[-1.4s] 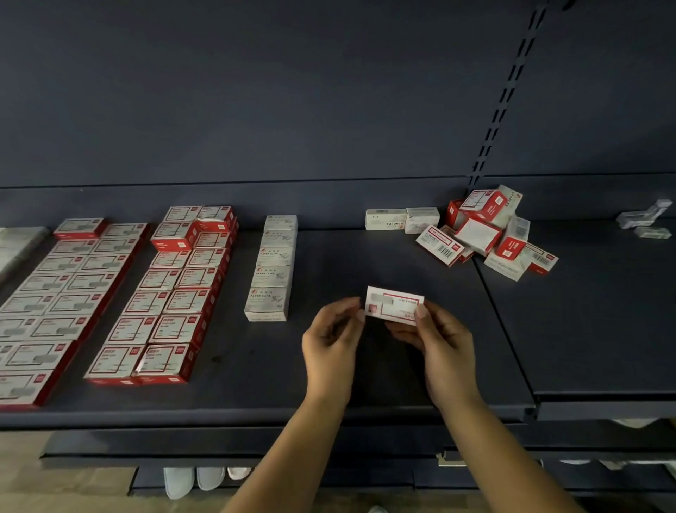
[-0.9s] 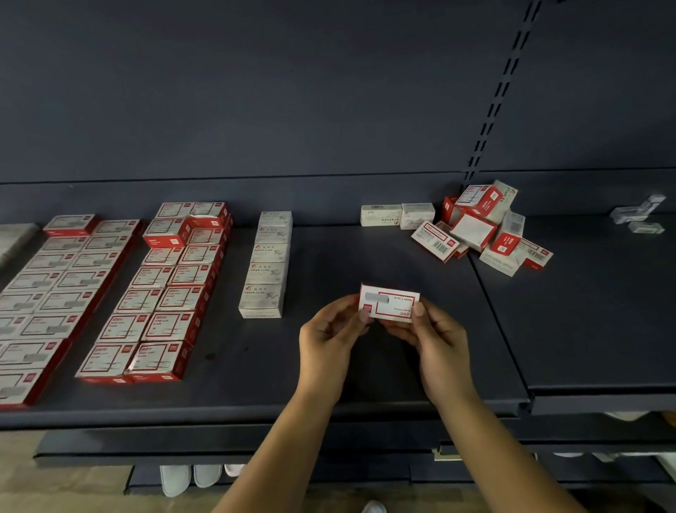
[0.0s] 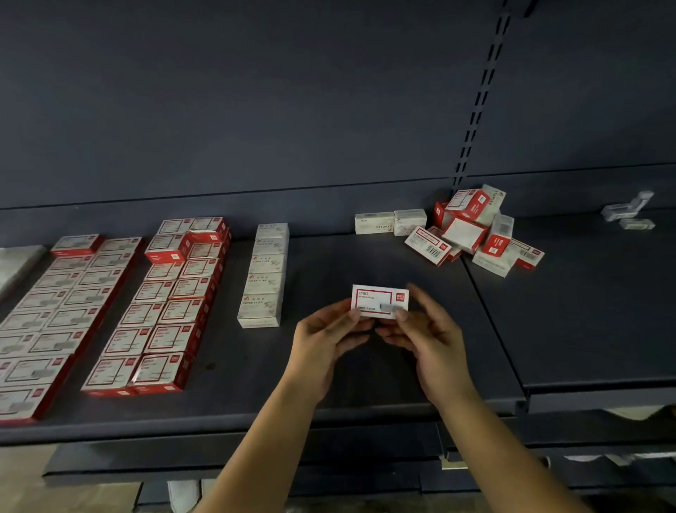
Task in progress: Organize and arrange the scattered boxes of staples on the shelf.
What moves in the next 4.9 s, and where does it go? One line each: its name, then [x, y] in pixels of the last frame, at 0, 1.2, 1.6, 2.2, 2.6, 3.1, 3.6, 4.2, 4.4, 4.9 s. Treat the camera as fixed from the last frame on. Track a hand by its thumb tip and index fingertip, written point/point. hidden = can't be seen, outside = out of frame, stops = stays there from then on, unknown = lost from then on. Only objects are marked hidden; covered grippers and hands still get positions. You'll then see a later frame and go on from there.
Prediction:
flat red and white staple box: [379, 301] [145, 323] [75, 307] [112, 241] stops
left hand: [358, 311]/[364, 300] [121, 330]/[135, 292] [69, 332]/[80, 295] [98, 239]/[118, 227] [93, 246]/[107, 233] [86, 248]/[93, 233] [61, 245]/[74, 237] [98, 284]/[99, 254] [143, 295]/[149, 260] [281, 312]/[282, 285]
right hand: [398, 313]/[401, 282] [139, 328]/[170, 298] [53, 317]/[71, 289] [68, 277]/[61, 262] [70, 284]/[59, 270] [80, 290]/[65, 277] [61, 291]/[64, 280] [149, 298]/[140, 279] [194, 298]/[187, 285] [335, 310]/[327, 292]

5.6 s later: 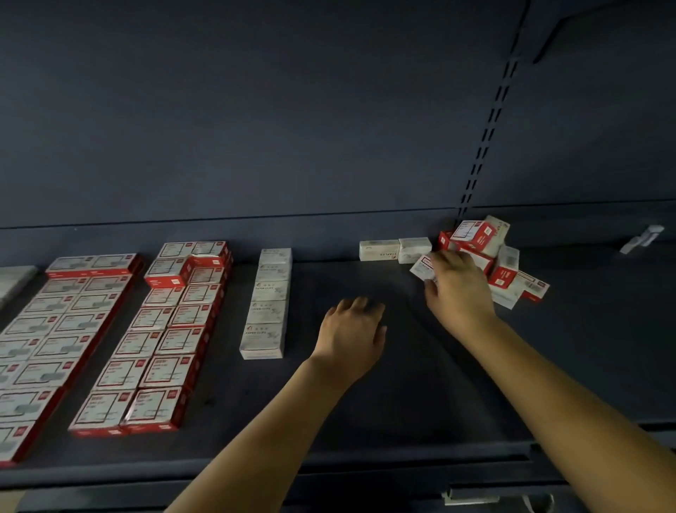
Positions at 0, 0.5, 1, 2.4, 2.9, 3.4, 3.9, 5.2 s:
flat red and white staple box: [431, 270] [429, 271] [420, 294] [374, 319] [374, 323] [352, 315] [235, 344] [41, 294]
left hand: [385, 317]/[383, 293] [380, 325]/[377, 288] [378, 335]/[371, 292] [369, 333]/[367, 311] [351, 337]/[345, 319] [320, 315]/[318, 303] [233, 303]/[239, 287] [35, 300]/[52, 275]
right hand: [429, 281]/[432, 254] [423, 283]/[427, 263] [416, 302]/[410, 268] [367, 337]/[371, 302] [400, 322]/[378, 315] [384, 320]/[358, 309] [240, 309]/[236, 313] [46, 314]/[29, 309]

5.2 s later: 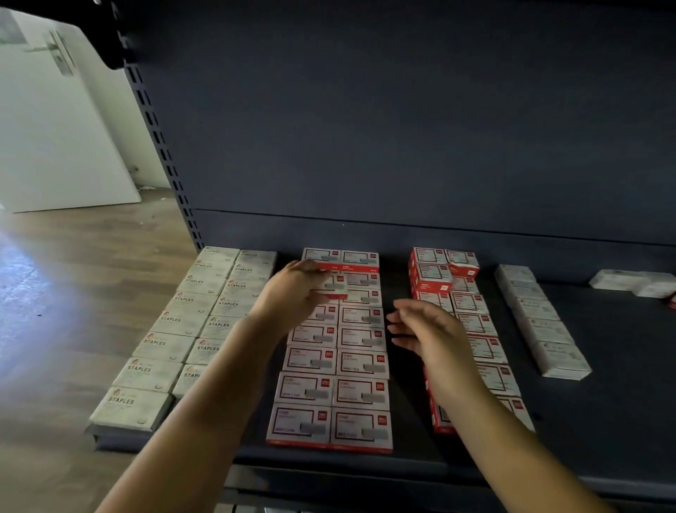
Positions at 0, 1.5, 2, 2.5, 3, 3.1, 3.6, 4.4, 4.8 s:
flat red and white staple box: [325, 285] [320, 270] stops
white paper clip box: [655, 285] [655, 285] [655, 285] [655, 285] [655, 285] [655, 285] [655, 285] outside outside
left hand: [330, 291]/[334, 267] [350, 271]/[334, 257] [376, 268]/[363, 242] [596, 349]/[561, 319] outside outside/[667, 308] outside/[656, 303] outside/[663, 321] outside
right hand: [401, 310]/[390, 304] [416, 333]/[405, 322] [459, 336]/[458, 317] [583, 365]/[588, 325] outside outside [668, 294]/[654, 271] outside outside

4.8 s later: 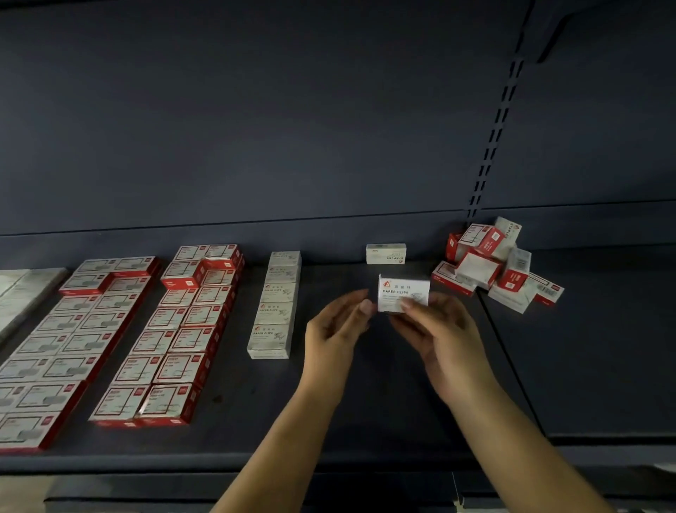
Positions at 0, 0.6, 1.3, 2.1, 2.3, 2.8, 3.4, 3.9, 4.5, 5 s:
white paper clip box: [404, 295] [347, 310] [267, 375] [265, 370] [264, 370] stops
white staple box: [386, 254] [386, 254] [386, 254] [386, 254] [386, 254] [387, 254] [375, 271] [369, 312] [343, 316] [355, 327]
left hand: [374, 305]/[373, 294] [322, 312]/[327, 287] [267, 388]/[280, 361] [282, 384]/[289, 356] [318, 348]/[323, 321] [348, 297]/[352, 278] [353, 290]/[339, 262] [349, 325]/[348, 310] [317, 315]/[317, 297] [353, 323]/[349, 294]
right hand: [405, 301]/[409, 292] [363, 320]/[363, 319] [308, 344]/[304, 342] [318, 362]/[313, 358] [347, 345]/[340, 332] [402, 255]/[400, 238] [385, 271]/[383, 258] [386, 300]/[388, 287] [376, 308]/[372, 298] [376, 318]/[369, 309]

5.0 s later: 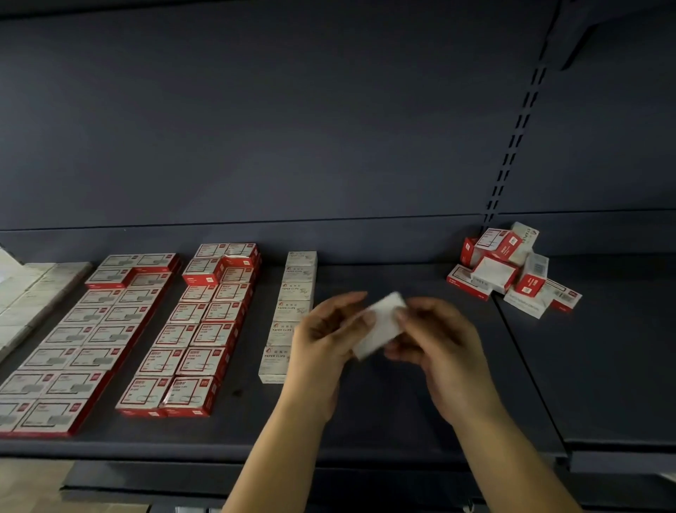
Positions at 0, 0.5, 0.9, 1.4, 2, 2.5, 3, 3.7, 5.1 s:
white staple box: [378, 325] [335, 310] [186, 309] outside outside outside outside outside hidden
left hand: [376, 321]/[371, 293] [326, 319]/[318, 286] [194, 316]/[197, 295] [21, 344]/[17, 305] outside outside outside outside [405, 353]/[405, 330]
right hand: [400, 316]/[391, 308] [364, 313]/[367, 305] [233, 311]/[247, 289] [32, 346]/[65, 326] outside outside outside outside [486, 298]/[486, 274]

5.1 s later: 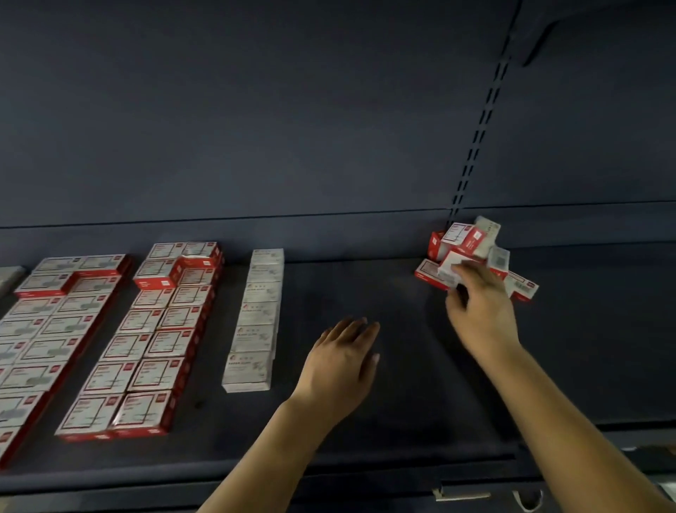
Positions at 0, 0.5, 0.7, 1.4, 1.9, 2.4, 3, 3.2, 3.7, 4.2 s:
red and white paper clip box: [458, 267] [458, 269] [456, 271] [343, 317] [321, 318] [362, 325] [324, 349] [295, 370] [195, 367] [181, 269]
left hand: [375, 352]/[374, 329] [374, 341]/[379, 326] [374, 346]/[379, 328] [340, 328]/[334, 302] [341, 333]/[332, 301] [350, 337]/[345, 307] [309, 338]/[317, 318] [296, 346]/[300, 320] [209, 350]/[220, 315] [123, 268]/[128, 253]
right hand: [453, 293]/[453, 270] [460, 287]/[471, 255] [454, 287]/[466, 251] [347, 340]/[364, 289] [328, 341]/[347, 285] [378, 307]/[352, 302] [376, 310]/[322, 329] [332, 343]/[320, 325] [208, 395]/[200, 333] [179, 276]/[195, 253]

